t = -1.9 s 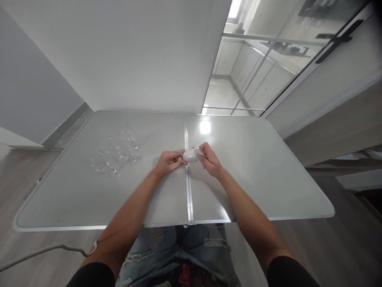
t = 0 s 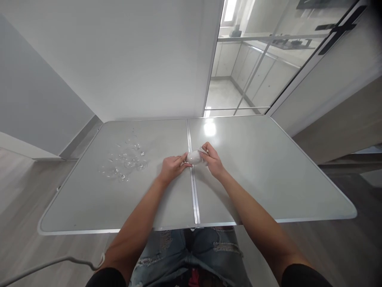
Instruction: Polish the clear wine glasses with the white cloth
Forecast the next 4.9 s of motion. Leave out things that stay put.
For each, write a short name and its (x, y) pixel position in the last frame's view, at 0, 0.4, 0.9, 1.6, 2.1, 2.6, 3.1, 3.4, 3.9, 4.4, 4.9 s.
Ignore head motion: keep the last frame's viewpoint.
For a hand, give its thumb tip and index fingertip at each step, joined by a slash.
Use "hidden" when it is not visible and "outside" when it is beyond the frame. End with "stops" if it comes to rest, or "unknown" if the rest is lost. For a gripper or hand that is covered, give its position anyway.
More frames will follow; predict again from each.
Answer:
white cloth: (196, 157) (207, 145) (193, 166) (187, 146) (197, 152) (198, 149) (200, 151) (195, 163) (198, 156) (198, 166) (196, 156)
clear wine glass: (191, 159) (192, 155) (197, 169) (187, 160) (195, 161) (192, 156) (195, 159) (191, 163) (190, 156) (197, 170) (189, 155)
left hand: (192, 165)/(189, 155) (189, 158)/(190, 153) (193, 173)/(191, 174) (185, 152)/(187, 161) (194, 167)/(193, 161) (189, 157)/(186, 162) (195, 165)/(190, 167) (195, 168)/(191, 170) (187, 156)/(185, 160) (194, 172)/(193, 175) (190, 156)/(190, 155)
right hand: (202, 152)/(206, 154) (214, 143)/(217, 142) (207, 157)/(201, 159) (192, 160)/(186, 148) (202, 149)/(195, 150) (204, 154)/(198, 147) (204, 147)/(196, 148) (195, 164)/(191, 163) (202, 151)/(199, 150) (196, 163)/(197, 167) (201, 148)/(188, 145)

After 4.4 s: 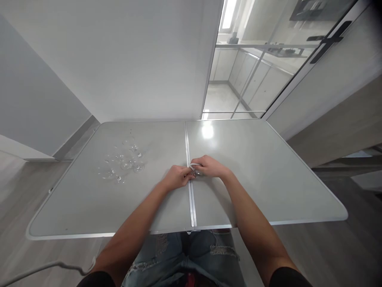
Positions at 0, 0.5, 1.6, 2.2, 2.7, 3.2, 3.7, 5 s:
white cloth: (195, 168) (193, 158) (190, 167) (192, 166) (192, 165) (188, 164) stops
clear wine glass: (194, 172) (187, 158) (178, 154) stops
left hand: (191, 175)/(190, 177) (188, 158)/(187, 157) (179, 155)/(179, 148) (182, 158)/(181, 148) (182, 157)/(181, 149) stops
right hand: (193, 165)/(194, 169) (198, 151)/(185, 147) (190, 162)/(189, 161) (191, 162)/(190, 159) (189, 164)/(188, 161) stops

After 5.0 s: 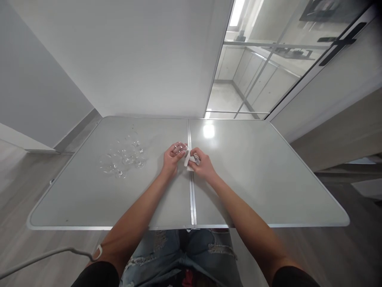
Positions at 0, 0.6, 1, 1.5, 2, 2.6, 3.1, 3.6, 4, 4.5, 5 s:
white cloth: (191, 161) (190, 161) (192, 164) (193, 163) (195, 162) (197, 156) (195, 157) (195, 161) (194, 161) stops
clear wine glass: (181, 150) (181, 150) (181, 151) (181, 152) (182, 151) (180, 151) (178, 159) (175, 160) (173, 161) (173, 159) (170, 158)
left hand: (185, 152)/(182, 144) (185, 153)/(182, 144) (185, 155)/(185, 145) (185, 155)/(184, 145) (184, 157)/(184, 145) (188, 157)/(176, 143) (192, 156)/(190, 154) (191, 156)/(189, 154) (190, 155)/(188, 153) (188, 154)/(187, 153) (187, 153)/(185, 152)
right hand: (189, 162)/(191, 158) (189, 163)/(190, 159) (191, 163)/(191, 159) (191, 162)/(191, 158) (195, 154)/(195, 155) (200, 148)/(199, 151) (195, 151)/(195, 149) (197, 151)/(191, 151) (197, 151)/(190, 152) stops

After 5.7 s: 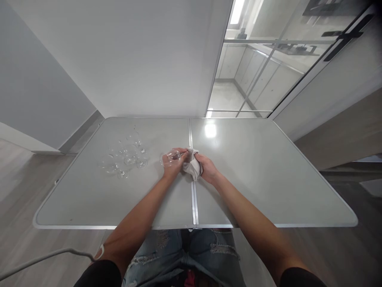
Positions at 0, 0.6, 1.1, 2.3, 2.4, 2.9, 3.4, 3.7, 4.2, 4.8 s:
white cloth: (193, 164) (195, 160) (196, 161) (190, 157) (193, 159) (193, 160) (203, 159) (219, 148) (194, 161) (221, 145)
clear wine glass: (173, 159) (176, 158) (178, 160) (171, 153) (175, 156) (176, 155) (195, 156) (191, 150) (189, 154) (219, 139)
left hand: (189, 153)/(187, 153) (191, 155)/(190, 154) (193, 157)/(191, 156) (187, 154)/(184, 154) (189, 156)/(186, 155) (190, 154)/(187, 153) (196, 162)/(192, 169) (192, 156)/(190, 164) (194, 156)/(195, 151) (193, 156)/(197, 159)
right hand: (195, 151)/(189, 155) (198, 150)/(191, 150) (198, 149)/(190, 150) (190, 159)/(186, 149) (193, 154)/(188, 148) (193, 154)/(189, 151) (206, 144)/(199, 148) (228, 140)/(221, 139) (191, 162)/(190, 155) (215, 145)/(215, 147)

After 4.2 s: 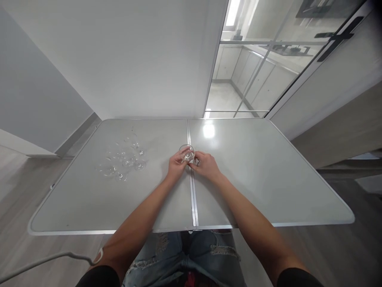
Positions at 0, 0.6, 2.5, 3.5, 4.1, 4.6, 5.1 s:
white cloth: (193, 162) (220, 146) (237, 174) (188, 158) (200, 149) (189, 160) (196, 170)
clear wine glass: (187, 155) (217, 140) (217, 144) stops
clear wine glass: (138, 162) (138, 162) (145, 159) (167, 148) (186, 158) (184, 162) (192, 171)
left hand: (192, 157)/(193, 153) (192, 157)/(196, 160) (151, 161)/(153, 163) (173, 153)/(174, 158) (184, 163)/(182, 153) (182, 167)/(181, 158) (189, 175)/(190, 167)
right hand: (189, 164)/(189, 156) (214, 146)/(214, 147) (235, 174)/(231, 171) (193, 150)/(192, 151) (202, 149)/(202, 149) (195, 166)/(196, 160) (203, 177)/(205, 172)

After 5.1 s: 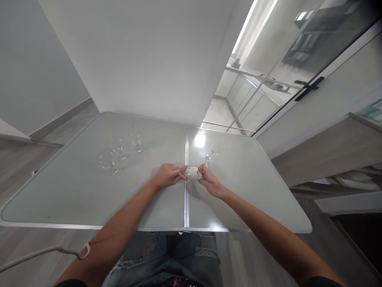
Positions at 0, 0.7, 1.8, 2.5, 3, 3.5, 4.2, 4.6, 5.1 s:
white cloth: (194, 173) (199, 175) (198, 183) (200, 175) (218, 167) (186, 172) (187, 155) (185, 166) (185, 172)
clear wine glass: (190, 173) (195, 175) (195, 182) (194, 173) (193, 167) (191, 178) (182, 163) (181, 162) (182, 170)
left hand: (187, 177)/(188, 170) (191, 178)/(192, 172) (191, 184)/(196, 179) (189, 179)/(191, 168) (187, 173)/(186, 163) (187, 180)/(181, 182) (181, 169)/(174, 173) (180, 161)/(175, 170) (181, 168)/(175, 174)
right hand: (200, 180)/(202, 176) (204, 182)/(208, 178) (206, 193)/(209, 195) (206, 176)/(211, 174) (221, 177)/(225, 177) (197, 172)/(191, 175) (184, 171)/(177, 168) (192, 162)/(189, 160) (185, 170)/(182, 164)

